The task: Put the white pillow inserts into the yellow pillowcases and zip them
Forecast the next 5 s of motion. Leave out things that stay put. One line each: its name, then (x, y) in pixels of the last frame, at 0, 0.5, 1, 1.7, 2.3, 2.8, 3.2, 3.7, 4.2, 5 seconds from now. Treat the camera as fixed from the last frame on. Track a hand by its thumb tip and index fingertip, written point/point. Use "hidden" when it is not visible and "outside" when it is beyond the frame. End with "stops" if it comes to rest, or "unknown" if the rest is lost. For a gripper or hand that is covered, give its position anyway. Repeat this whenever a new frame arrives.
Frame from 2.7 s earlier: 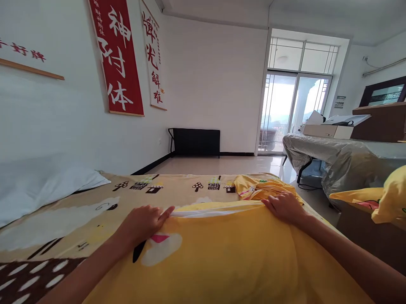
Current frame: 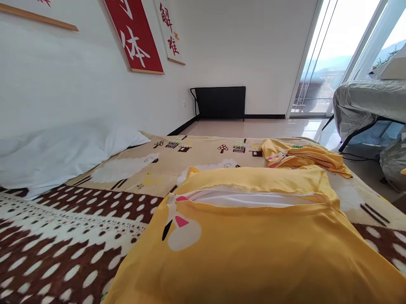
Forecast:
pillow in yellow pillowcase: (251, 241) (251, 241) (257, 233) (248, 218) (234, 203) (227, 198) (231, 201) (233, 195) stops

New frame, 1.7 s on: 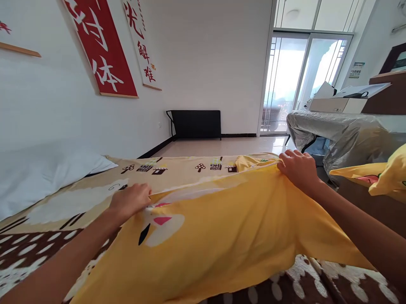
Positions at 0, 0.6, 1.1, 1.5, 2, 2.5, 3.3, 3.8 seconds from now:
pillow in yellow pillowcase: (225, 232) (212, 220) (205, 216) (209, 219) (211, 212) stops
left hand: (145, 191)/(149, 194) (142, 208)/(144, 209) (127, 224)/(140, 227) unknown
right hand: (284, 159)/(285, 161) (277, 197)/(279, 199) (282, 208)/(285, 213) (283, 194)/(287, 201) (277, 186)/(277, 192) (276, 186)/(272, 188) (274, 187)/(270, 187) (268, 190)/(263, 189)

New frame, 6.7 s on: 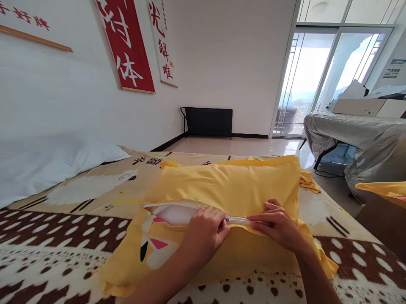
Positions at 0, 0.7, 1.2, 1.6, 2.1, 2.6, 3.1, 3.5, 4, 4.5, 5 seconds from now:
pillow in yellow pillowcase: (225, 215) (220, 212) (221, 221) (221, 224) (214, 224) (210, 220) (213, 218) (216, 221) stops
left hand: (222, 222)/(220, 230) (214, 231)/(207, 241) (180, 230)/(181, 238) (163, 239)/(163, 247) (171, 238)/(166, 252) (171, 225)/(167, 233) (160, 230)/(162, 236) (144, 232)/(144, 242) (137, 235)/(140, 242) (132, 225)/(131, 235) (126, 225)/(127, 232)
right hand: (252, 224)/(246, 219) (221, 230)/(217, 230) (206, 227)/(216, 233) (198, 235)/(205, 237) (203, 239)/(214, 248) (181, 228)/(176, 223) (173, 232)/(168, 225) (179, 238)/(169, 236) (175, 237)/(171, 240) (176, 236)/(173, 241) (176, 237)/(176, 246)

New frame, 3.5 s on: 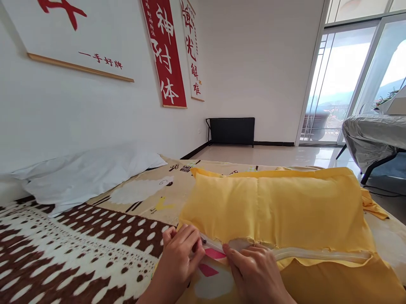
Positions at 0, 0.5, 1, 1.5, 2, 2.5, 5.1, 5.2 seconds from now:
pillow in yellow pillowcase: (273, 241) (271, 241) (271, 242) (270, 241) (273, 238) (263, 242) (266, 256) (266, 256)
left hand: (200, 242)/(200, 252) (193, 244)/(195, 251) (185, 231)/(183, 241) (179, 230)/(179, 236) (198, 226)/(198, 234) (193, 213)/(190, 225) unknown
right hand: (234, 254)/(223, 250) (229, 252)/(223, 254) (231, 251)/(226, 256) (230, 252)/(230, 263) (230, 253)/(226, 251) (340, 239)/(334, 232) unknown

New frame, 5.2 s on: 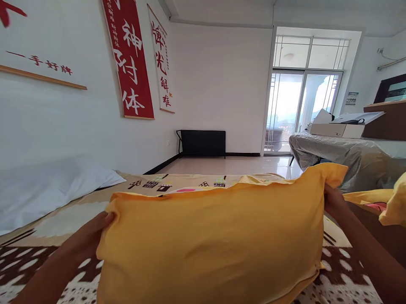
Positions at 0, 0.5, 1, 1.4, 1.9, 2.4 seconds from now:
pillow in yellow pillowcase: (216, 245) (218, 248) (219, 222) (218, 232) (213, 235) (211, 243)

